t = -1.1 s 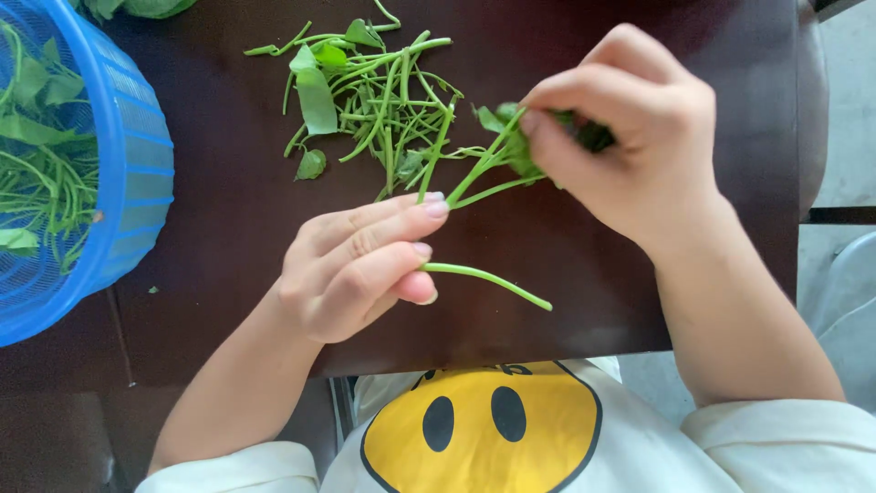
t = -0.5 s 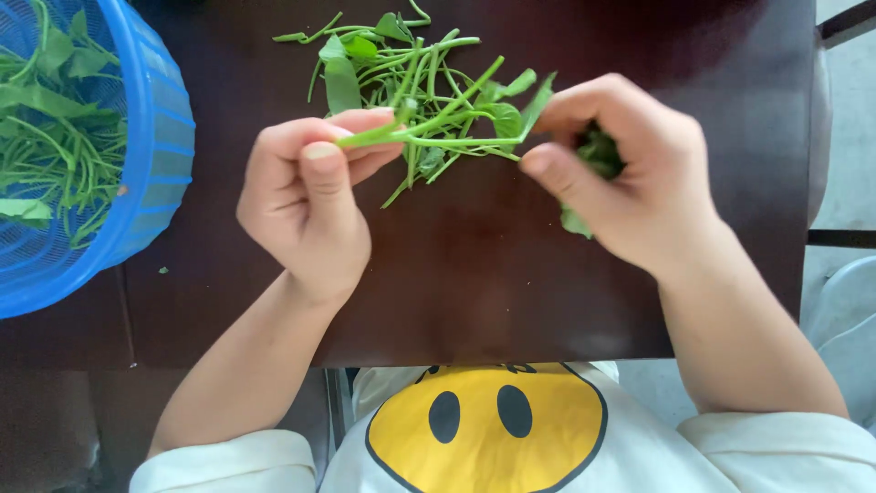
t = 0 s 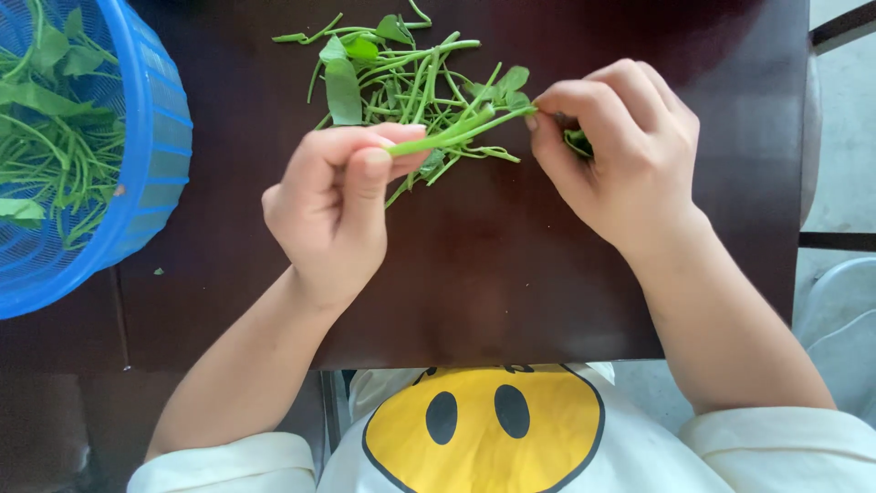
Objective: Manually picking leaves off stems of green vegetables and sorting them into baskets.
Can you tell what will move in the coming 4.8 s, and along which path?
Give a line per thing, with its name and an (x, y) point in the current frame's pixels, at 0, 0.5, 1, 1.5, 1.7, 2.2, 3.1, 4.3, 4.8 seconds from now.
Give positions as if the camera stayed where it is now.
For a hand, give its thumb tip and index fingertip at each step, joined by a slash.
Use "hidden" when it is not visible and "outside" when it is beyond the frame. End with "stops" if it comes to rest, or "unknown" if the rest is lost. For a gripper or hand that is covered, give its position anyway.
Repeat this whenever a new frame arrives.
leafy green vegetable stem: (438, 138) (350, 52) (393, 57) (422, 70) (434, 76) (443, 81) hidden hidden hidden
left hand: (372, 153)/(379, 147) (211, 31)/(271, 48) (347, 47)/(388, 84) (401, 92)/(394, 121) (382, 72)/(381, 124) (417, 101)/(404, 132) (392, 109)/(373, 75) (435, 96)/(427, 30) (428, 86)/(429, 43)
right hand: (541, 110)/(555, 112) outside (415, 117)/(409, 87) (447, 114)/(444, 102) (532, 49)/(513, 38) (452, 120)/(459, 111) unknown

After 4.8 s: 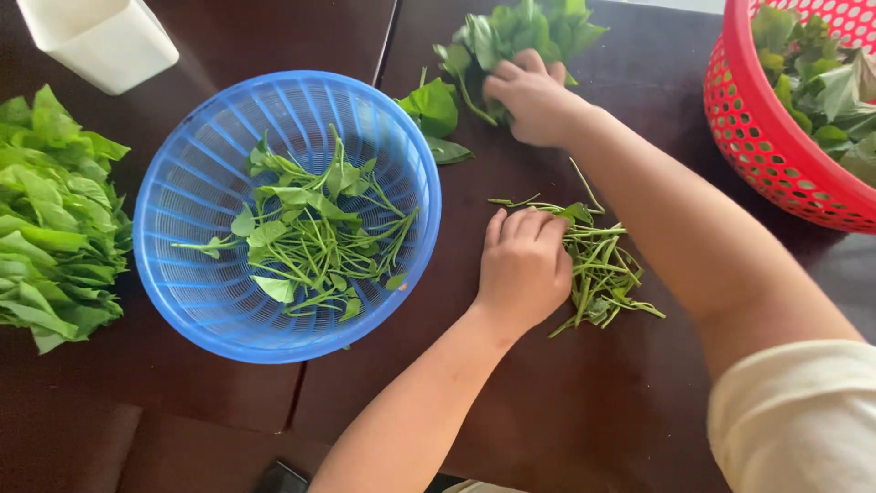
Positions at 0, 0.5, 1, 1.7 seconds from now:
left hand: (558, 249)/(564, 223) (560, 219)/(568, 191) (559, 174)/(520, 152) (598, 195)/(597, 202)
right hand: (521, 121)/(491, 101) (653, 204)/(636, 171) (660, 216)/(647, 206) (766, 222)/(753, 207)

